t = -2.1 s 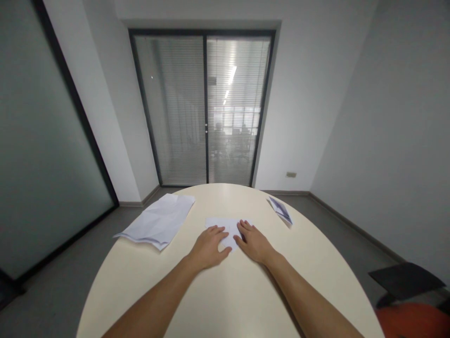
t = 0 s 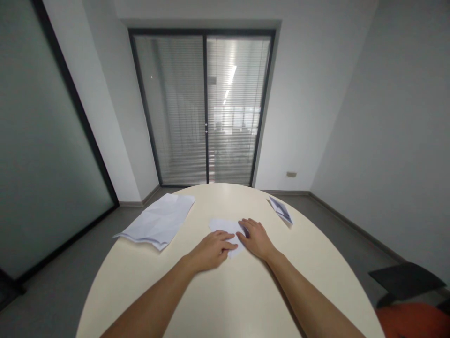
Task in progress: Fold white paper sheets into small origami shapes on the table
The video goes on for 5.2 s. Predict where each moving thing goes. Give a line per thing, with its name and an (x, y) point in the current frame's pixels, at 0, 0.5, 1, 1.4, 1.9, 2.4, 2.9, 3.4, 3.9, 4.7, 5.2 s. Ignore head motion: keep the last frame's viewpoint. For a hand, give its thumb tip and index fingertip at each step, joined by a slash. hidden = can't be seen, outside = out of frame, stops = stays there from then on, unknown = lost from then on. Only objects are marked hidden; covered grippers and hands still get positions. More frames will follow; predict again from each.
left hand: (227, 251)/(239, 249) (233, 259)/(238, 248) (231, 254)/(237, 244) (231, 251)/(235, 240) (226, 250)/(235, 240) (225, 251)/(235, 231) (226, 251)/(233, 235) (228, 253)/(234, 235) (227, 248)/(229, 233) (226, 244)/(227, 231) (220, 235)/(225, 231)
right hand: (238, 234)/(238, 223) (243, 231)/(239, 222) (245, 230)/(243, 224) (244, 230)/(240, 226) (244, 233)/(233, 228) (243, 233)/(232, 230) (240, 234)/(230, 232) (235, 235)/(229, 236) (240, 235)/(232, 234) (236, 237)/(231, 230) (240, 236)/(233, 230)

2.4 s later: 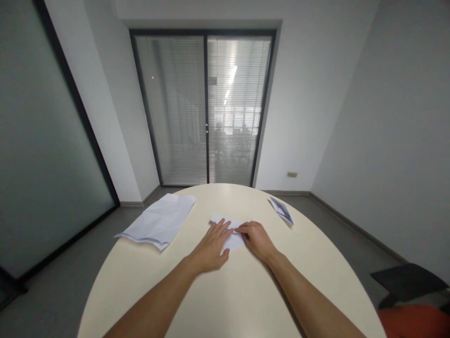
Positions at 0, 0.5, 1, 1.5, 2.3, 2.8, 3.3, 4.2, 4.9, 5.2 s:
white folded origami paper: (229, 233) (229, 233) (228, 232) (227, 231) (227, 228) (228, 226) (227, 226) (230, 222) (231, 231) (232, 234)
left hand: (226, 251)/(235, 231) (227, 250)/(233, 235) (229, 253)/(234, 235) (227, 248)/(230, 233) (226, 244)/(228, 231) (221, 235)/(225, 231) (217, 236)/(222, 230) (212, 226)/(213, 227) (213, 228)/(212, 225) (217, 236)/(219, 229)
right hand: (244, 233)/(233, 230) (240, 234)/(231, 232) (236, 235)/(230, 236) (240, 235)/(233, 234) (236, 237)/(232, 230) (240, 236)/(233, 230) (242, 231)/(235, 228) (248, 221)/(245, 222) (252, 222)/(251, 215) (254, 226)/(251, 217)

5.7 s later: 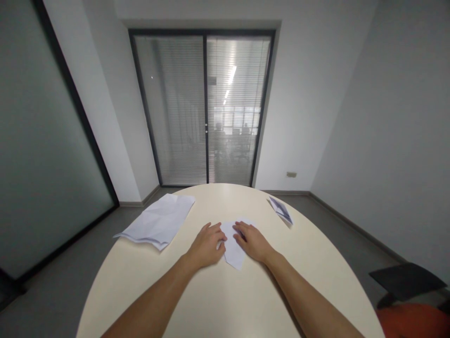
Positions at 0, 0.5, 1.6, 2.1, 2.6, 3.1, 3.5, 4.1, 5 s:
white folded origami paper: (231, 243) (236, 245) (224, 229) stops
left hand: (222, 245)/(228, 241) (227, 252)/(236, 245) (219, 235)/(222, 229) (217, 237)/(218, 225) (222, 243)/(223, 229) (223, 238)/(225, 231) (223, 237)/(224, 231) (221, 239)/(223, 230) (222, 241)/(230, 239)
right hand: (236, 235)/(233, 228) (237, 238)/(236, 224) (232, 251)/(226, 233) (232, 251)/(226, 235) (234, 247)/(227, 235) (233, 246)/(227, 234) (236, 238)/(230, 236) (236, 237)/(235, 239) (238, 234)/(235, 238)

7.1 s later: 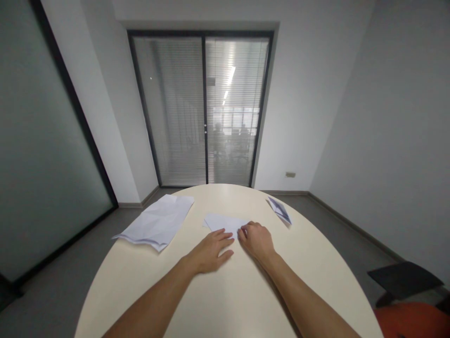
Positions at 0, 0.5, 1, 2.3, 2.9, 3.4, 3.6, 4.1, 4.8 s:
white folded origami paper: (227, 227) (230, 228) (231, 228) (232, 232) (232, 232) (230, 233) (230, 233) (230, 237) (231, 239)
left hand: (232, 253)/(237, 241) (224, 244)/(225, 231) (219, 239)/(220, 230) (213, 231)/(217, 229) (211, 231)/(215, 230) (209, 230)/(211, 231) (209, 230)/(211, 232) (208, 231)/(211, 227) (208, 234)/(213, 223)
right hand: (240, 229)/(243, 235) (243, 230)/(246, 228) (247, 228)/(248, 229) (248, 229)/(250, 232) (243, 231)/(247, 231) (242, 232)/(247, 230) (243, 231)/(247, 231) (250, 228)/(248, 229) (251, 230)/(251, 225)

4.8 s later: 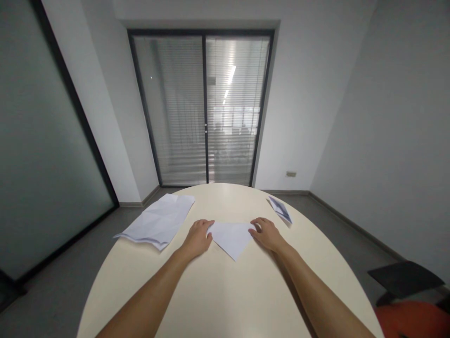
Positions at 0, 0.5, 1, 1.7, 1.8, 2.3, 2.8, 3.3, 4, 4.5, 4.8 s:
left hand: (209, 233)/(213, 222) (209, 234)/(212, 226) (209, 236)/(217, 224) (209, 236)/(217, 234) (209, 236)/(217, 234) (211, 235)/(219, 235) (215, 235)/(216, 237) (224, 240)/(219, 239) (227, 246)/(226, 230) (226, 249)/(231, 232) (230, 255)/(231, 234)
right hand: (251, 229)/(252, 224) (251, 230)/(249, 223) (252, 231)/(246, 222) (253, 234)/(244, 233) (253, 234)/(244, 232) (253, 233)/(243, 230) (248, 235)/(241, 233) (243, 235)/(234, 234) (231, 244)/(228, 227) (230, 245)/(228, 227) (235, 237)/(239, 223)

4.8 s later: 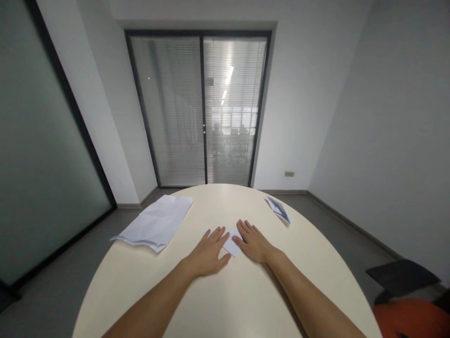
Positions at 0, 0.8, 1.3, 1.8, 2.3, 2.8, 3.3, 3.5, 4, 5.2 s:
white folded origami paper: (231, 241) (228, 241) (226, 238) (227, 235) (228, 239) (229, 241) (227, 241) (227, 242) (228, 236) (231, 228)
left hand: (229, 256)/(229, 235) (234, 261)/(231, 234) (228, 251)/(225, 232) (224, 247)/(222, 231) (217, 247)/(223, 231) (218, 246)/(230, 238) (233, 247)/(228, 236) (235, 255)/(228, 237) (224, 252)/(229, 229) (223, 245)/(228, 234)
right hand: (233, 237)/(237, 223) (234, 243)/(226, 228) (230, 243)/(227, 228) (231, 240)/(229, 227) (237, 237)/(232, 237) (235, 242)/(231, 240) (232, 249)/(227, 241) (231, 252)/(228, 243) (231, 246)/(228, 232) (241, 230)/(245, 222)

